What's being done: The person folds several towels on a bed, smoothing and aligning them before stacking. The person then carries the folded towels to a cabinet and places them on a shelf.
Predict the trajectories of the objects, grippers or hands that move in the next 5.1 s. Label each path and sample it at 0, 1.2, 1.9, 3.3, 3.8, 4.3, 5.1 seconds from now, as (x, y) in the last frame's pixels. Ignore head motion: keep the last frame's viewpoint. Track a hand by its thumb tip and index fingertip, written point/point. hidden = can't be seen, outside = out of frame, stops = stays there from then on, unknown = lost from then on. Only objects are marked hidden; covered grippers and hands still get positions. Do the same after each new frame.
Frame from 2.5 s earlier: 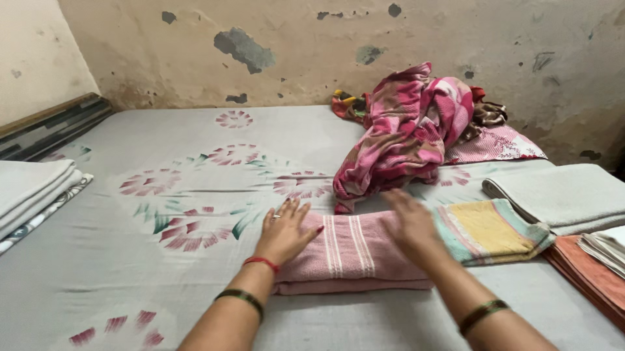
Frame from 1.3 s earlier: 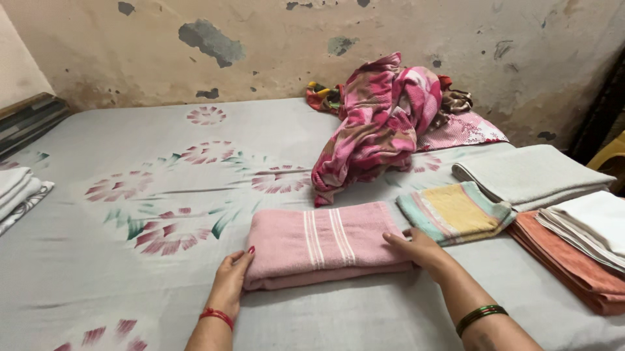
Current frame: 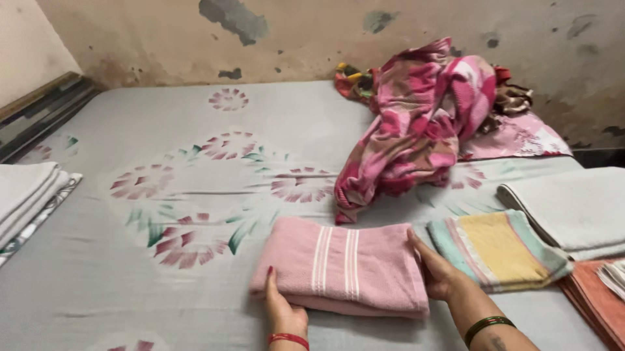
pink towel with white stripes: (340, 268) outside (606, 190) outside hidden hidden hidden
folded white towel: (615, 278) (615, 278) outside outside hidden hidden hidden
left hand: (269, 268)/(277, 264) (618, 154)/(563, 126) (572, 229)/(567, 195) outside unknown
right hand: (406, 236)/(387, 247) outside outside unknown

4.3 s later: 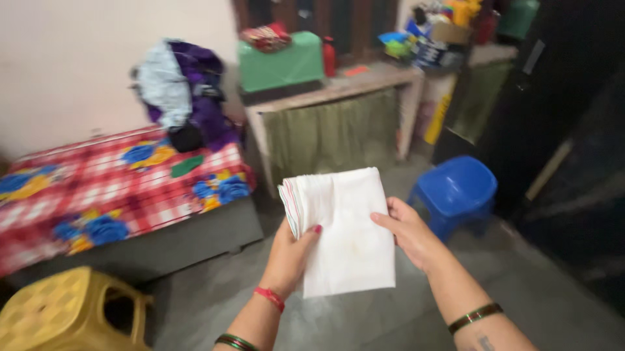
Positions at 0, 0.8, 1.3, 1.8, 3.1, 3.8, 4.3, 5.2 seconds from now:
folded white towel: (340, 230) (574, 164) outside outside outside outside (600, 112) outside
black marble-patterned cabinet door: (576, 205) (576, 205) (576, 205) outside outside (613, 125) (553, 101) (534, 114)
left hand: (319, 231)/(312, 206) (559, 135)/(536, 113) outside outside outside outside (601, 98)/(595, 94) outside
right hand: (373, 216)/(371, 210) outside/(622, 150) outside outside outside outside outside outside

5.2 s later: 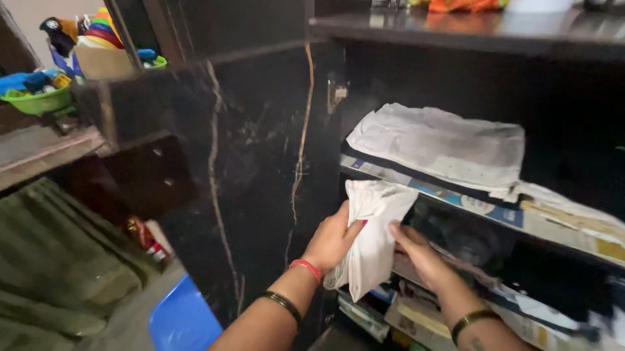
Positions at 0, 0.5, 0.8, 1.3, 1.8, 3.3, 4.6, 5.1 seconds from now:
folded white towel: (371, 234) (372, 250) (381, 235) (375, 220) (381, 205) stops
left hand: (362, 219)/(357, 202) (348, 241)/(346, 227) (349, 245)/(343, 225) (351, 236)/(361, 217) (356, 215)/(358, 206) (374, 220)/(378, 200) (366, 213)/(365, 208) (354, 218)/(359, 203)
right hand: (394, 226)/(387, 228) (393, 263)/(397, 248) (399, 253)/(406, 240) (383, 245)/(388, 225) (387, 221)/(394, 203) (380, 227)/(384, 209) (380, 218)/(384, 217) (374, 220)/(370, 206)

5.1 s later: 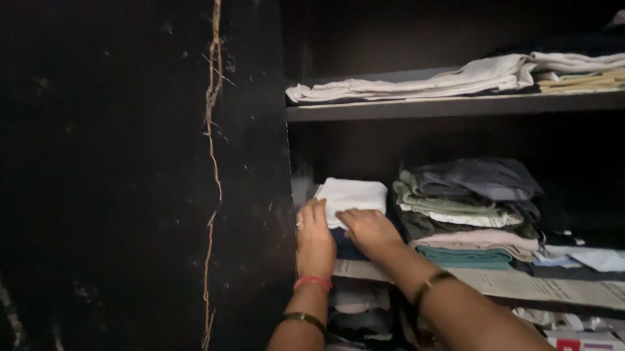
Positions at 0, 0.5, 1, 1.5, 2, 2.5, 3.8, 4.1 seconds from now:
left hand: (323, 228)/(325, 201) (338, 220)/(329, 220) (357, 239)/(351, 209) (370, 240)/(375, 225) (371, 248)/(370, 227) (354, 254)/(358, 250) unknown
right hand: (351, 228)/(339, 211) (349, 244)/(343, 222) (395, 246)/(387, 215) (405, 230)/(403, 221) (390, 237)/(389, 234) (363, 263)/(361, 256) unknown

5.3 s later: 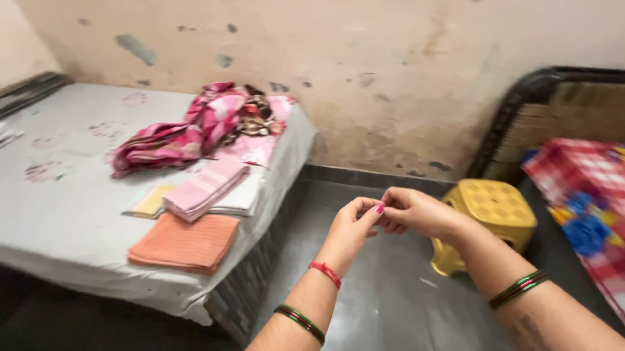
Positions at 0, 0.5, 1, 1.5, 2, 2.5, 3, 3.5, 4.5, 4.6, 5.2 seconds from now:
orange textured towel: (186, 241) (186, 241) (192, 242) (186, 239) (186, 254) (178, 250) (204, 245) (303, 219) outside hidden hidden
left hand: (380, 206)/(384, 208) (252, 196)/(256, 195) (189, 260)/(180, 272) (187, 245)/(184, 255) (173, 273)/(171, 272) (162, 262)/(136, 255) (185, 255)/(173, 244) (290, 215)/(275, 193) outside unknown
right hand: (379, 208)/(383, 213) (267, 184)/(272, 188) (222, 211)/(228, 210) (218, 213)/(224, 212) (220, 231)/(225, 225) (190, 238)/(198, 241) (202, 229)/(199, 221) (308, 206)/(312, 182) unknown

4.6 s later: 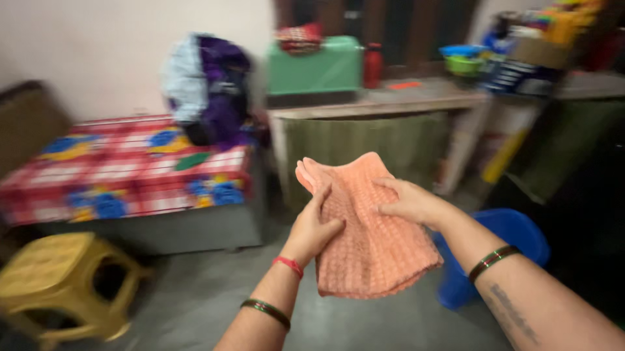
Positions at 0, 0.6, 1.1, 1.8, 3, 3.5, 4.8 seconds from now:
orange textured towel: (367, 229) outside outside outside outside outside outside
left hand: (344, 224)/(328, 185) outside outside outside outside outside outside
right hand: (376, 212)/(373, 182) outside outside outside outside outside outside

